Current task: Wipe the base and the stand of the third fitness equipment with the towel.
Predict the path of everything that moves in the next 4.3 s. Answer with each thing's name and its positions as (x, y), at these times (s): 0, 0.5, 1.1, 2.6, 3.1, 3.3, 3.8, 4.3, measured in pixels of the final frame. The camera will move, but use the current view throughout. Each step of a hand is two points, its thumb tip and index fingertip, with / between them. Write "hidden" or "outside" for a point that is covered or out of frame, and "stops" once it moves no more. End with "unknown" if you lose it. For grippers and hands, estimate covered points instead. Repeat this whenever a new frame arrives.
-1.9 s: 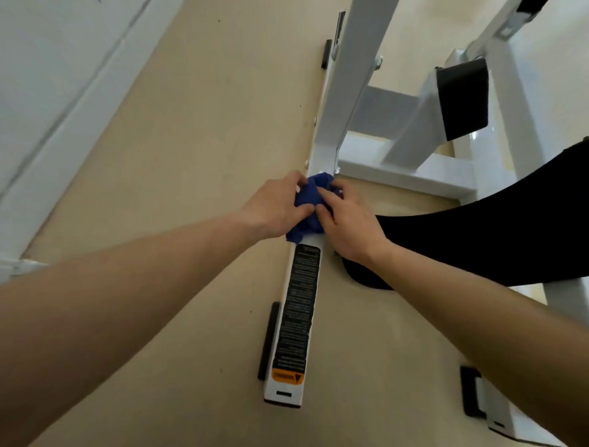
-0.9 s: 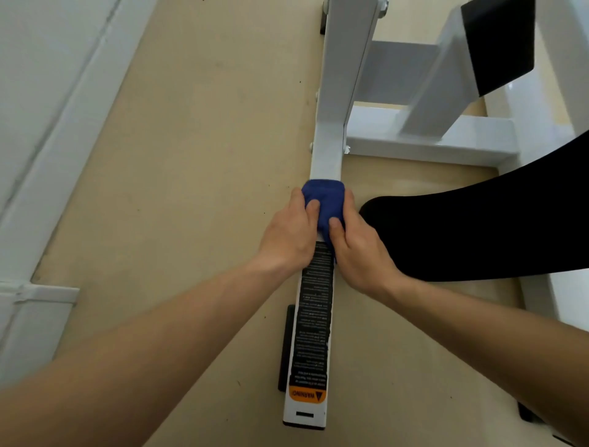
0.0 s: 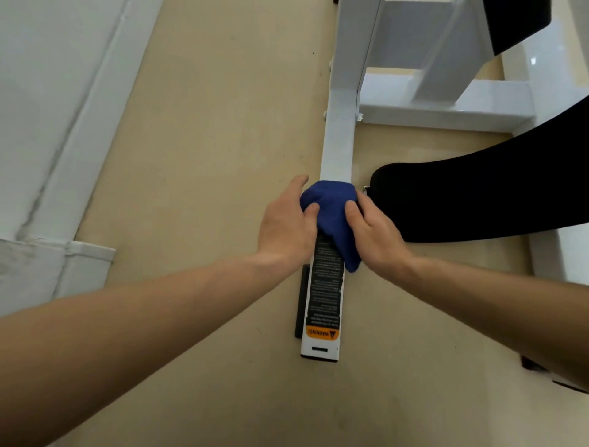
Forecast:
blue towel: (331, 212) (331, 253) (335, 202) (340, 150) (346, 108) (341, 152) (336, 129) (339, 111)
left hand: (310, 200)/(306, 178) (325, 257)/(319, 235) (326, 205)/(326, 198) (331, 143)/(334, 146) (335, 100)/(331, 107) (331, 144)/(328, 145) (322, 122)/(312, 98) (325, 115)/(311, 96)
right hand: (348, 200)/(337, 192) (336, 256)/(333, 235) (341, 206)/(336, 198) (343, 144)/(341, 148) (348, 100)/(353, 123) (341, 146)/(344, 166) (347, 131)/(358, 118) (365, 68)/(373, 75)

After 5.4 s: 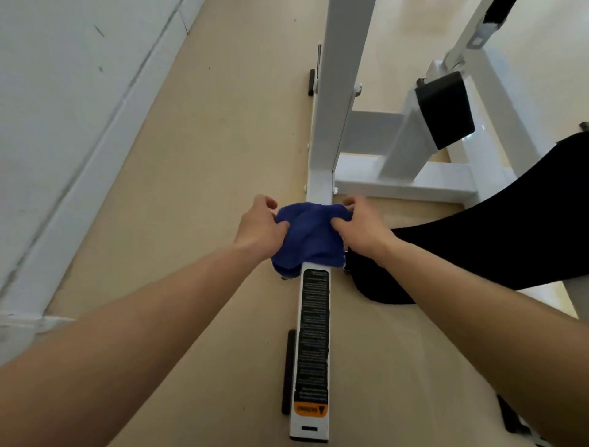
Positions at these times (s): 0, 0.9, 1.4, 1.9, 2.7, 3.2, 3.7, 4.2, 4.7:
blue towel: (310, 236) outside outside outside outside (349, 21) (334, 113) (324, 154) (329, 132)
left hand: (286, 220)/(279, 203) outside outside outside outside (324, 19)/(335, 9) (314, 113)/(320, 101) (307, 150)/(313, 144) (312, 128)/(318, 119)
right hand: (337, 220)/(338, 211) outside outside outside outside (366, 15)/outside (340, 114)/(354, 91) (334, 154)/(332, 160) (340, 126)/(338, 129)

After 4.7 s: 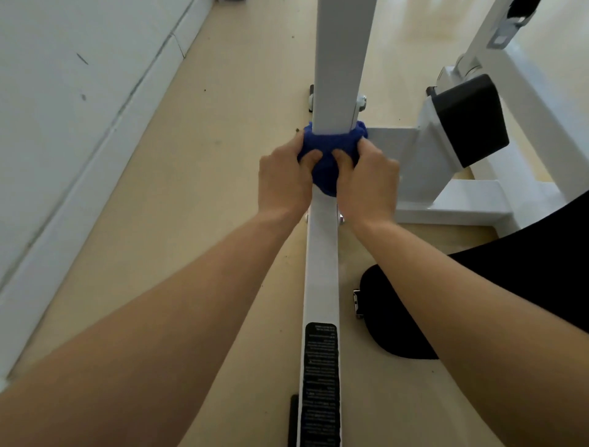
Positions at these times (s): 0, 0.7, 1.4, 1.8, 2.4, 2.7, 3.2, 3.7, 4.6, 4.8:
blue towel: (330, 153) (325, 204) (381, 210) (450, 167) (418, 197) (429, 187) (417, 201) (395, 161) (377, 152) (364, 177)
left hand: (310, 149)/(316, 139) (308, 207)/(314, 206) (367, 210)/(359, 203) (436, 156)/(424, 139) (404, 188)/(395, 181) (416, 172)/(405, 172) (401, 196)/(399, 201) (322, 196)/(338, 185) (268, 210)/(282, 207) (265, 214)/(279, 210)
right hand: (342, 145)/(341, 148) (337, 204)/(337, 212) (388, 206)/(410, 192) (472, 157)/(474, 164) (434, 189)/(439, 192) (442, 179)/(450, 184) (432, 196)/(430, 196) (387, 161)/(414, 148) (378, 156)/(386, 151) (369, 178)/(376, 174)

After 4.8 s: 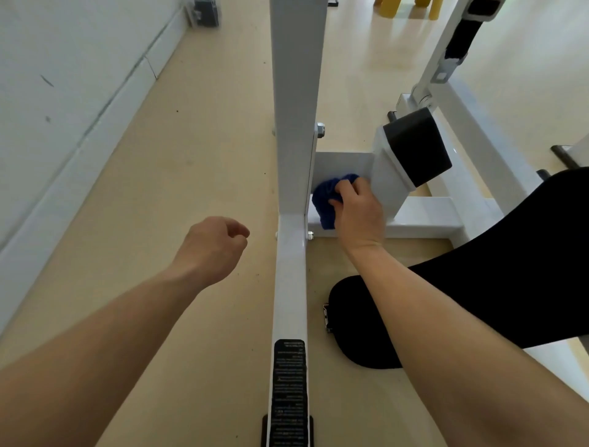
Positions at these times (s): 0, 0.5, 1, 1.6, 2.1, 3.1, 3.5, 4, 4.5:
blue towel: (329, 196) (324, 200) (318, 212) (322, 210) (407, 209) (406, 209) (432, 209) (430, 211) (444, 209)
left hand: (234, 234)/(248, 230) (240, 236)/(252, 237) (246, 249)/(254, 254) (239, 257)/(249, 262) (355, 253)/(358, 253) (344, 250)/(351, 251) (340, 248)/(348, 249) (421, 240)/(429, 214) (436, 228)/(436, 199)
right hand: (334, 197)/(340, 193) (330, 201)/(330, 194) (322, 223)/(318, 203) (328, 231)/(324, 213) (405, 221)/(402, 205) (406, 213)/(403, 196) (430, 223)/(440, 204) (432, 236)/(425, 202) (451, 219)/(451, 198)

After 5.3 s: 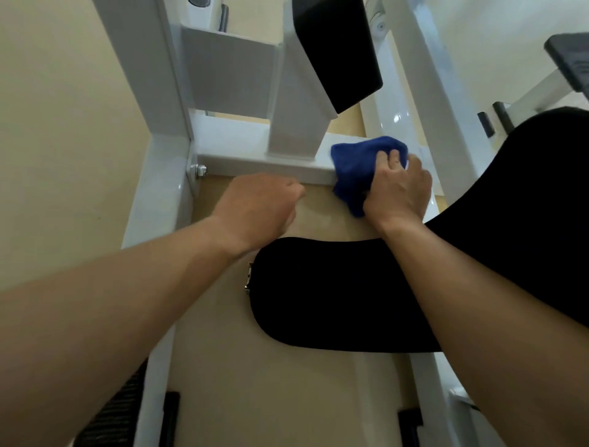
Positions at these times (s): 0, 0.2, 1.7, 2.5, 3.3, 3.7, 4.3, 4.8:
blue towel: (362, 169) (353, 168) (359, 173) (401, 185) (373, 155) (286, 205) (106, 362) (83, 294)
left hand: (293, 199)/(297, 194) (245, 187)/(259, 181) (233, 183)/(243, 175) (258, 209)/(268, 202) (264, 217)/(274, 208) (207, 216)/(225, 202) (77, 421)/(91, 317) (50, 344)/(47, 305)
right hand: (370, 196)/(384, 158) (362, 188)/(378, 160) (373, 184)/(373, 173) (370, 200)/(397, 178) (360, 174)/(373, 139) (305, 219)/(278, 185) (124, 397)/(108, 315) (118, 333)/(99, 296)

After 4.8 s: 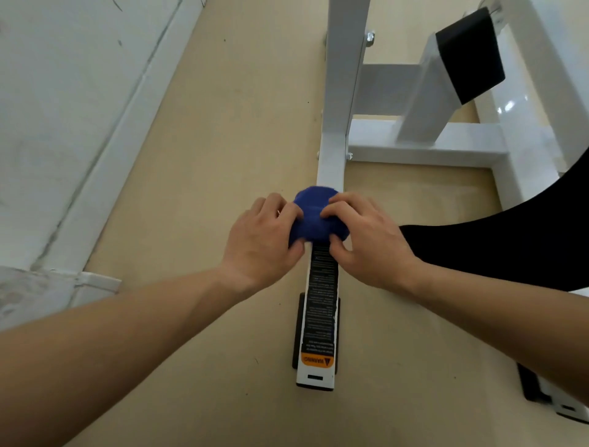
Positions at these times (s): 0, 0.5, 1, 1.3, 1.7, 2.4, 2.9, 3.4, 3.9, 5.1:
blue towel: (316, 214) (327, 205) (319, 245) (319, 289) (324, 233) (359, 211) (429, 153) (408, 197) (562, 106) hidden
left hand: (300, 238)/(295, 221) (329, 214)/(314, 190) (323, 265)/(309, 233) (320, 316)/(305, 275) (330, 253)/(319, 219) (349, 221)/(349, 202) (434, 160)/(428, 125) (350, 183)/(342, 162) (240, 196)/(237, 204) unknown
right hand: (334, 235)/(325, 214) (343, 213)/(338, 192) (335, 261)/(329, 236) (329, 325)/(329, 283) (338, 253)/(336, 221) (390, 224)/(384, 202) (446, 154)/(430, 132) (405, 201)/(406, 168) (583, 192)/(523, 114) unknown

